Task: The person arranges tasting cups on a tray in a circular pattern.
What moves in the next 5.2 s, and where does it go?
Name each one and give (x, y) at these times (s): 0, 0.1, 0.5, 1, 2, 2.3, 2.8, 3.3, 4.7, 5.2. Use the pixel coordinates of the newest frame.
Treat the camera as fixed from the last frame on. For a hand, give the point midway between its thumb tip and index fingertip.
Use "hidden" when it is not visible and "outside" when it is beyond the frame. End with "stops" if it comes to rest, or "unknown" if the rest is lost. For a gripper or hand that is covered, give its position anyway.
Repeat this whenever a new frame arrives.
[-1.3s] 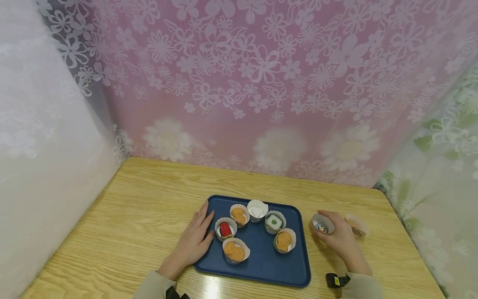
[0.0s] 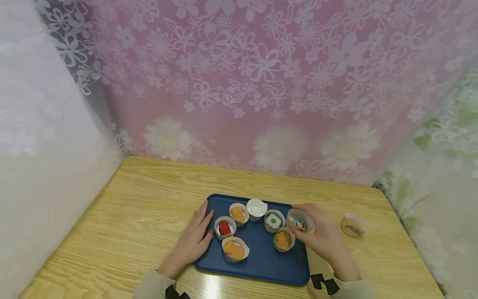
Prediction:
paper cup with blue and white cake: (300, 222) (296, 224) (276, 235) (262, 255) stops
right hand: (297, 217) (291, 219) (271, 233) (261, 253) (255, 253) (253, 254) (255, 247) (275, 224) (357, 215) (355, 219)

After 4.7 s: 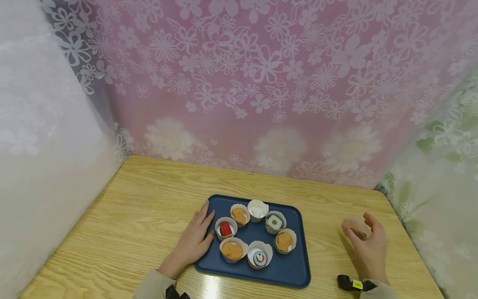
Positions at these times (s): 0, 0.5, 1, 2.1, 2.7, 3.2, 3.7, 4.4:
paper cup with orange pastry: (356, 228) (356, 228) (355, 228) (326, 218) (303, 242) (291, 260) (285, 263) (284, 261)
right hand: (359, 217) (357, 221) (356, 221) (325, 212) (299, 237) (289, 256) (284, 260) (284, 262)

